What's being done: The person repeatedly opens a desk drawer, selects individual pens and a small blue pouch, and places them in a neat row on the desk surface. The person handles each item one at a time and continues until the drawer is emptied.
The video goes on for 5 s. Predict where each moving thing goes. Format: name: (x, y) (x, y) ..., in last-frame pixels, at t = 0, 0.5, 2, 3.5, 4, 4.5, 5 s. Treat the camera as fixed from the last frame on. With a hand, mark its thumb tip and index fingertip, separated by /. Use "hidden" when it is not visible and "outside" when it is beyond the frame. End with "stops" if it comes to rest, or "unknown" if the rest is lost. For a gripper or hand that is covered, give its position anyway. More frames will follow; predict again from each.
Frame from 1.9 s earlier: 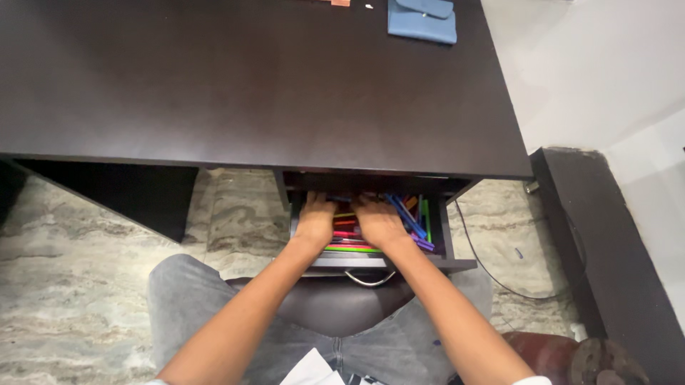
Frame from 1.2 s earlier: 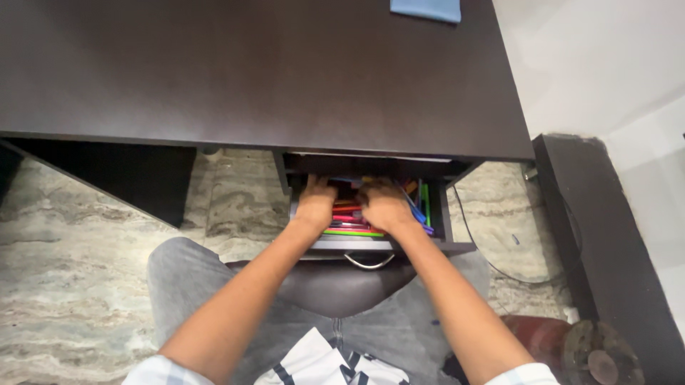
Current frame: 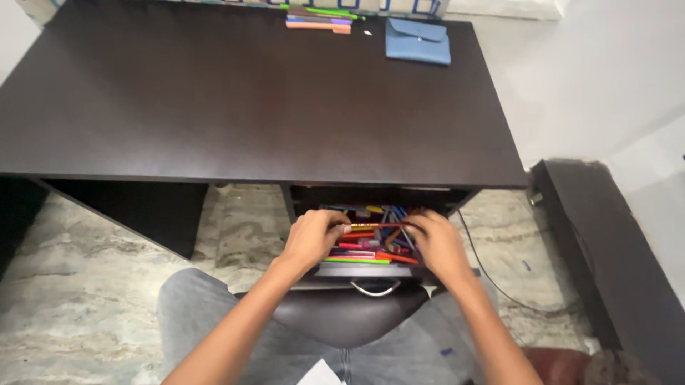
red pencil: (377, 225) (374, 175) (326, 27) stops
left hand: (349, 227)/(347, 223) (323, 177)/(324, 171) (288, 51)/(258, 2) (322, 118)/(325, 116) (367, 225)/(372, 225) (343, 233)/(342, 216) (339, 227)/(335, 216)
right hand: (408, 228)/(407, 221) (421, 188)/(415, 173) (367, 36)/(370, 28) (328, 110)/(327, 105) (385, 221)/(384, 216) (404, 242)/(404, 227) (360, 208)/(366, 198)

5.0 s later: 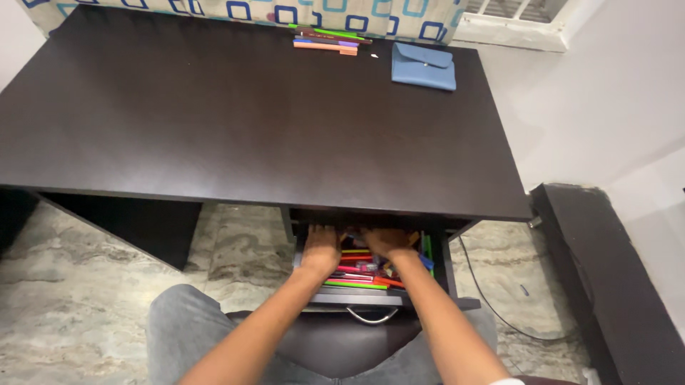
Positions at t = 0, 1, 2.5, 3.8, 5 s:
light blue pen: hidden hidden (360, 228) (318, 45) (324, 45)
left hand: (335, 238)/(332, 227) (338, 226)/(321, 219) (329, 231)/(328, 219) (288, 60)/(281, 34) (300, 62)/(296, 47)
right hand: (357, 220)/(363, 210) (394, 239)/(390, 235) (399, 235)/(393, 225) (341, 59)/(362, 38) (327, 71)/(337, 59)

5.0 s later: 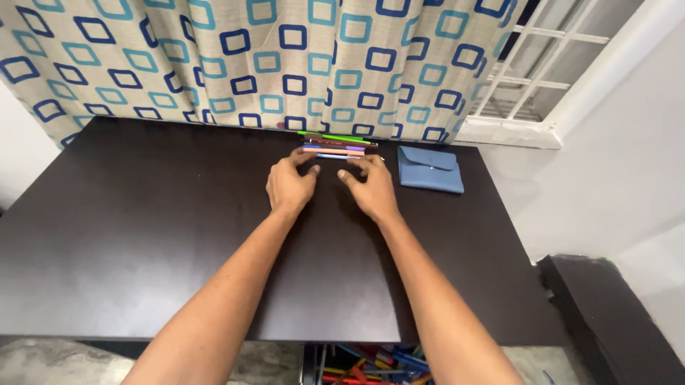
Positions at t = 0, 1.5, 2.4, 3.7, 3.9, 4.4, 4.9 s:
silver-white pen: hidden hidden hidden (405, 344) (399, 328) (344, 208) (337, 160)
left hand: (317, 168)/(312, 153) (365, 353)/(375, 332) (356, 347)/(363, 339) (372, 355)/(370, 359) (353, 317)/(350, 298) (304, 207)/(306, 197) (305, 164)/(299, 149)
right hand: (342, 175)/(351, 161) (422, 361)/(420, 338) (418, 378)/(417, 362) (412, 330)/(414, 309) (429, 316)/(424, 302) (376, 206)/(378, 200) (359, 178)/(369, 150)

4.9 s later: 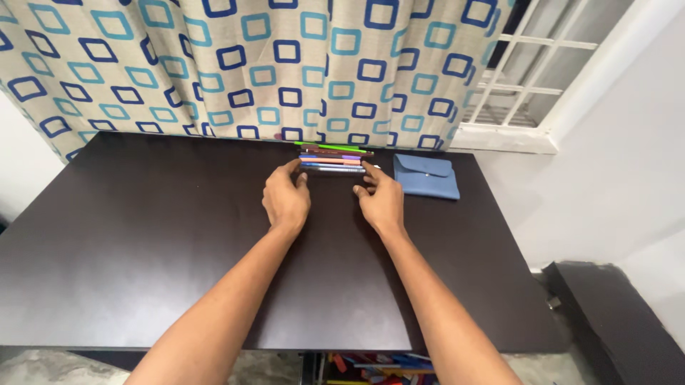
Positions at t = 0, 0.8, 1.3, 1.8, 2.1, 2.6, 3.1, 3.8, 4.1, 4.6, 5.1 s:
left hand: (303, 175)/(297, 160) (306, 178)/(298, 158) (348, 263)/(345, 248) outside/(364, 379) (353, 380)/(354, 366) (366, 369)/(367, 359) (350, 355)/(356, 341) (345, 345)/(351, 338) (352, 356)/(355, 348) (353, 377)/(348, 367) (313, 294)/(310, 280)
right hand: (357, 188)/(365, 160) (349, 192)/(358, 164) (356, 282)/(356, 253) outside/(402, 372) outside/(436, 373) (403, 366)/(402, 361) (410, 356)/(403, 349) (386, 341)/(382, 338) (396, 356)/(389, 345) (419, 382)/(418, 368) (414, 308)/(413, 298)

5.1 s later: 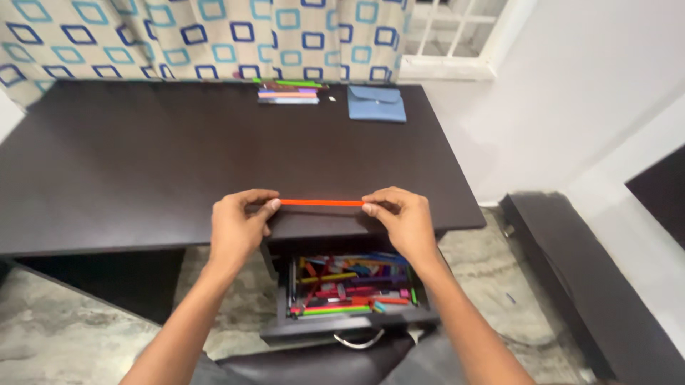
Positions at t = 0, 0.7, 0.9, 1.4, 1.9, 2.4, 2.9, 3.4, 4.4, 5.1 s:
orange pencil: (321, 202) (281, 89) (285, 81) (288, 88) stops
left hand: (277, 201)/(275, 192) (250, 111)/(239, 91) (265, 115)/(235, 74) (273, 116)/(228, 75) (286, 139)/(274, 115) (335, 258)/(337, 251) (328, 284)/(327, 277) (328, 281)/(326, 276) (325, 281)/(324, 276) (321, 275)/(319, 271)
right hand: (367, 208)/(366, 200) (330, 120)/(329, 99) (328, 113)/(330, 86) (324, 117)/(328, 85) (313, 147)/(312, 102) (333, 274)/(320, 225) (386, 286)/(382, 278) (361, 286)/(358, 276) (385, 271)/(382, 266) (384, 277)/(384, 271)

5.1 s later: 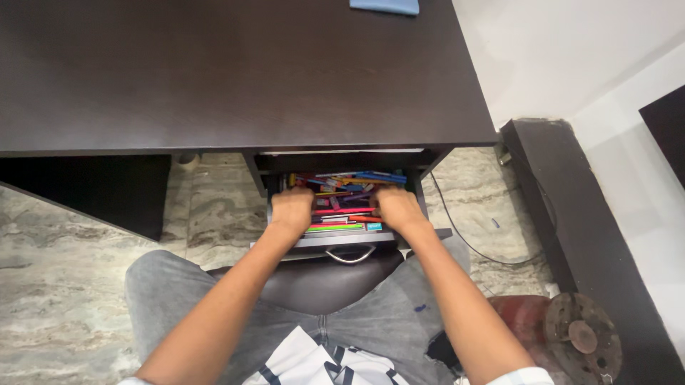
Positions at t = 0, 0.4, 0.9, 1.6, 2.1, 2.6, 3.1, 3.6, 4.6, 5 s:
pink pencil: (342, 211) (347, 204) (326, 149) (278, 35) outside outside outside outside stops
neon green pencil: (335, 228) (335, 228) (335, 228) (335, 228) (335, 228) (335, 228) (335, 228) (335, 228) (335, 228) (342, 212)
left hand: (309, 207)/(307, 202) (312, 208)/(309, 203) (263, 145)/(262, 141) (220, 32)/(214, 23) outside outside (236, 2)/outside (274, 47)/(273, 27) (324, 229)/(324, 220) (327, 232)/(318, 217)
right hand: (376, 211)/(376, 205) (383, 204)/(385, 199) (386, 156)/(389, 145) (330, 40)/(332, 39) (332, 6)/(337, 3) outside outside (299, 46)/(299, 37) (374, 226)/(371, 215) (364, 222)/(366, 209)

